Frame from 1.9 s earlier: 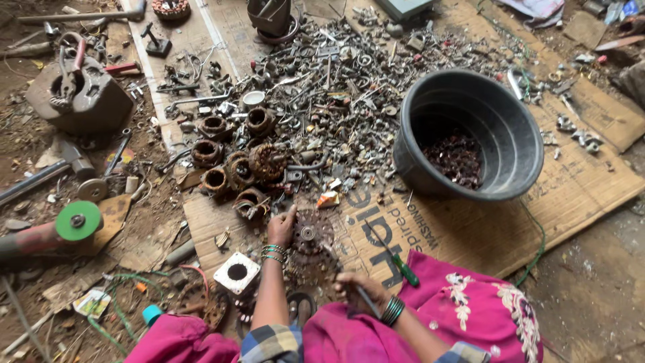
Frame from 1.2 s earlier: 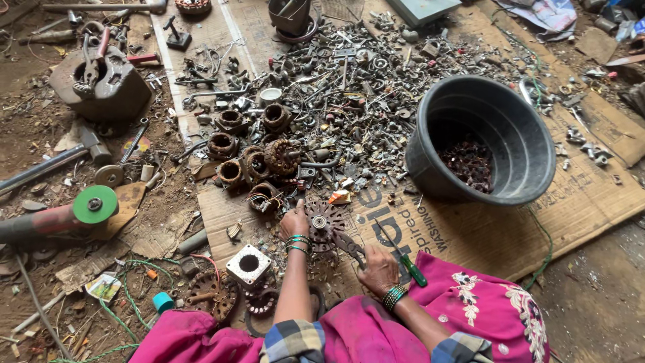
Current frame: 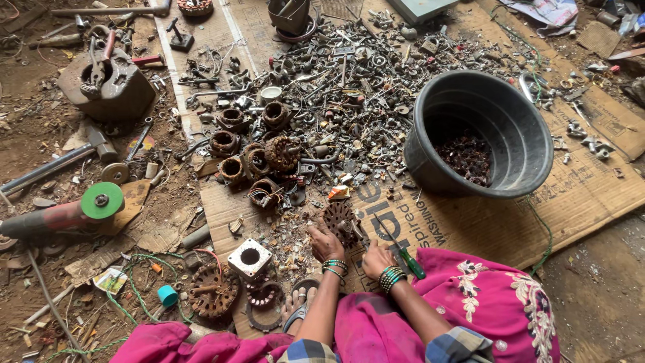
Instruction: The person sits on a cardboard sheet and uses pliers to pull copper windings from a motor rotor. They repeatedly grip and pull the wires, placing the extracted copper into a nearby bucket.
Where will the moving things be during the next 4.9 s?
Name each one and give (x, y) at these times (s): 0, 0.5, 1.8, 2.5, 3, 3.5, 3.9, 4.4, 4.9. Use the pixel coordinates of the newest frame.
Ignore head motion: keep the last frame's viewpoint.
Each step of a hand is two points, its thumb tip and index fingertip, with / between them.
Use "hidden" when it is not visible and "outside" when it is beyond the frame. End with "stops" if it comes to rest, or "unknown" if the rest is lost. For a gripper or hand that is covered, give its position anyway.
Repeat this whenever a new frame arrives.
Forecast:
round slotted motor rotor: (341, 223) (330, 232) (327, 224) (330, 221) (331, 233) (345, 230) (343, 233) (327, 229) (328, 228)
dark metal pliers: (365, 240) (356, 263) (365, 268) (372, 243) (380, 246) (387, 254) (383, 254) (391, 240) (395, 252)
left hand: (318, 218)/(320, 229) (302, 217)/(307, 231) (312, 191)/(306, 212) (322, 203)/(311, 225) (325, 211)/(309, 231) (337, 215)/(328, 230) (336, 218)/(323, 231) (314, 211)/(303, 230) (310, 206)/(305, 234)
right hand: (363, 256)/(374, 245) (350, 271)/(351, 271) (355, 279)/(352, 270) (368, 253)/(376, 238) (386, 252)/(384, 240) (367, 257)/(366, 258) (374, 264)/(372, 248) (388, 245)/(394, 229) (386, 258)/(401, 250)

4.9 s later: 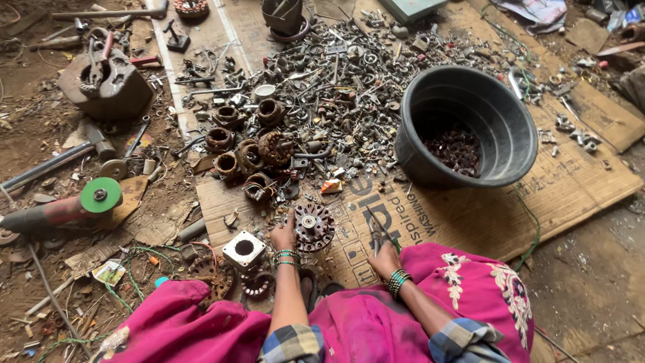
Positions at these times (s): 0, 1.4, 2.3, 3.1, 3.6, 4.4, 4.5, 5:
round slotted motor rotor: (311, 226) (312, 227) (315, 228) (306, 231) (307, 219) (309, 211) (307, 210) (287, 213)
green-handled screwdriver: (389, 238) (368, 249) (356, 252) (351, 253) (370, 245) (373, 242) stops
left hand: (294, 205)/(290, 232) (297, 204)/(285, 215) (302, 206)/(294, 216) (287, 218)/(296, 204) (289, 204)/(281, 222) (323, 221)/(309, 198) (316, 227)/(311, 201) (275, 195)/(272, 192)
right hand: (368, 254)/(382, 246) (376, 259)/(378, 248) (366, 264)/(369, 251) (356, 258)/(357, 254) (369, 252)/(374, 244) (372, 248)/(379, 244) (373, 249)/(380, 245) (375, 245)/(382, 239)

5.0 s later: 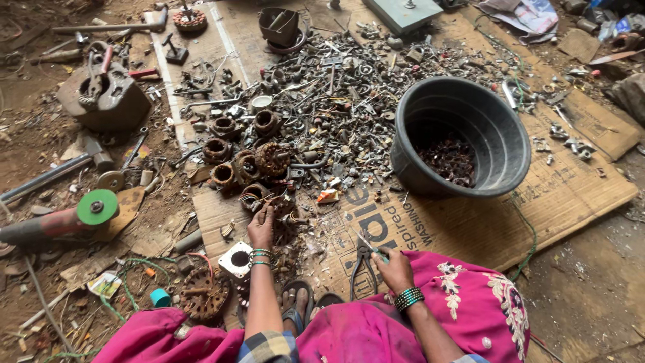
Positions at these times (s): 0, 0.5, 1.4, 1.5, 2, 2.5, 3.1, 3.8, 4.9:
round slotted motor rotor: (285, 222) (310, 239) (323, 238) (327, 236) (340, 243) (345, 256) (342, 258) (347, 251) (320, 241)
green-handled screwdriver: (374, 250) (366, 245) (358, 251) (362, 251) (391, 239) (373, 229) (378, 236) (380, 241) (387, 260)
left hand: (272, 205)/(270, 201) (288, 217)/(298, 224) (304, 211)/(310, 217) (307, 211)/(316, 219) (322, 215)/(328, 220) (338, 227)/(342, 236) (333, 225)/(335, 231) (316, 207)/(337, 228) (308, 228)/(295, 233)
right hand: (373, 254)/(380, 248) (371, 257)/(376, 243) (366, 271)/(364, 249) (367, 269)/(366, 247) (384, 247)/(386, 238) (367, 244)/(377, 228) (371, 242)/(378, 235) (375, 250)/(375, 245) (390, 272)/(392, 256)

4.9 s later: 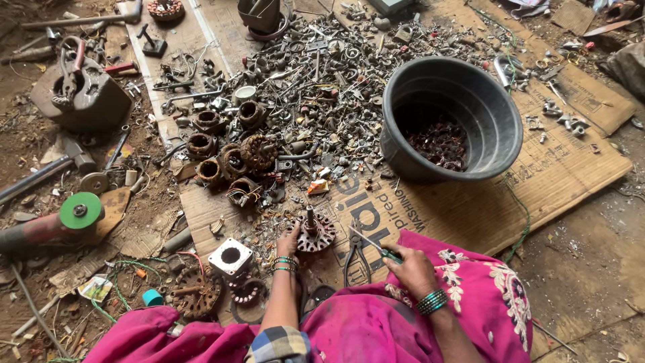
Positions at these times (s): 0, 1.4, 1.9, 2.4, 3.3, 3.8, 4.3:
green-handled screwdriver: (380, 248) (360, 257) (358, 258) (355, 270) (356, 257) (347, 260) (363, 255)
right hand: (383, 259)/(384, 244) (369, 268)/(365, 257) (364, 270)/(362, 259) (361, 279)/(359, 274) (366, 265)/(374, 263) (347, 262)/(354, 280) (369, 269)/(368, 253)

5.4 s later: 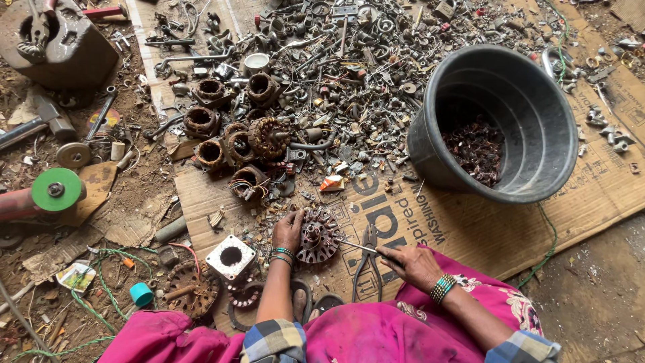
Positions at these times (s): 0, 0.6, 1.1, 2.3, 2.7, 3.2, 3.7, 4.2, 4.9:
green-handled screwdriver: (378, 252) (373, 249) (380, 251) (373, 252) (367, 264) (362, 271) (364, 263) (366, 254) (395, 243)
right hand: (384, 263)/(379, 249) (383, 257)/(376, 246) (387, 261)/(382, 248) (378, 261)/(375, 250) (374, 270)/(369, 259) (374, 271)/(361, 275) (364, 270)/(365, 265) (366, 254)/(382, 266) (403, 233)/(393, 242)

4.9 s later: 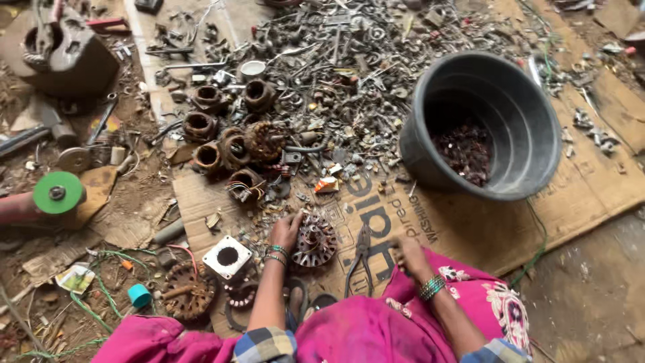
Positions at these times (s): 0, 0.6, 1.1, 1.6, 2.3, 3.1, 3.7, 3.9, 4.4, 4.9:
round slotted motor rotor: (312, 241) (310, 242) (309, 242) (309, 244) (311, 244) (310, 246) (315, 237) (319, 236) (316, 230) (319, 215)
green-handled screwdriver: (389, 245) (368, 260) (367, 261) (365, 259) (363, 259) (355, 268) (350, 274) (347, 274) (401, 239) (408, 232)
right hand: (397, 235)/(387, 244) (371, 269)/(371, 258) (372, 272)/(371, 259) (372, 270)/(371, 258) (365, 267)/(370, 256) (362, 270)/(374, 285) (358, 273)/(359, 288) (362, 268)/(364, 284) (402, 233)/(401, 250) (362, 257)/(364, 234)

